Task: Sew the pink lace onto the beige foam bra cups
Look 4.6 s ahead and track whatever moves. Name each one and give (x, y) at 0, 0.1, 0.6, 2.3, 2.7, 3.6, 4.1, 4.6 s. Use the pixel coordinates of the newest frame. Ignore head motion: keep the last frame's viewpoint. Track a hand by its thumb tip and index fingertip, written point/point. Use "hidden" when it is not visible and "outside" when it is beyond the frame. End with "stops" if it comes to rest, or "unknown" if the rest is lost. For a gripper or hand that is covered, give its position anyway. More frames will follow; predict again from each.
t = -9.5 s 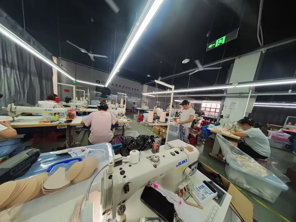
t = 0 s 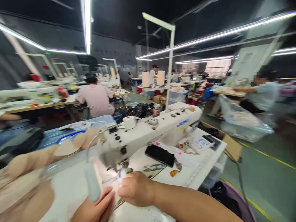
pink lace piece with beige foam bra cup: (116, 192) (118, 200) (118, 208) (121, 206) (122, 201) (116, 204) outside outside
left hand: (110, 200)/(117, 195) (111, 203)/(116, 204) (117, 205)/(113, 209) unknown
right hand: (119, 197)/(128, 197) (122, 195)/(128, 201) (126, 193)/(127, 202) (130, 190)/(124, 195) (130, 186)/(124, 189) (116, 202)/(116, 194) unknown

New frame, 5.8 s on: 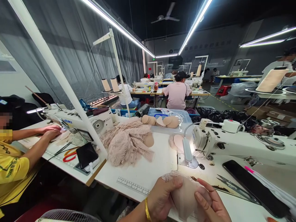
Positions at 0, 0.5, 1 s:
pink lace piece with beige foam bra cup: (187, 196) (186, 190) (194, 189)
left hand: (184, 180)/(188, 179) (185, 171)/(185, 172) (189, 211)/(174, 197)
right hand: (198, 189)/(197, 177) (191, 191)/(197, 174) (195, 181)/(193, 181)

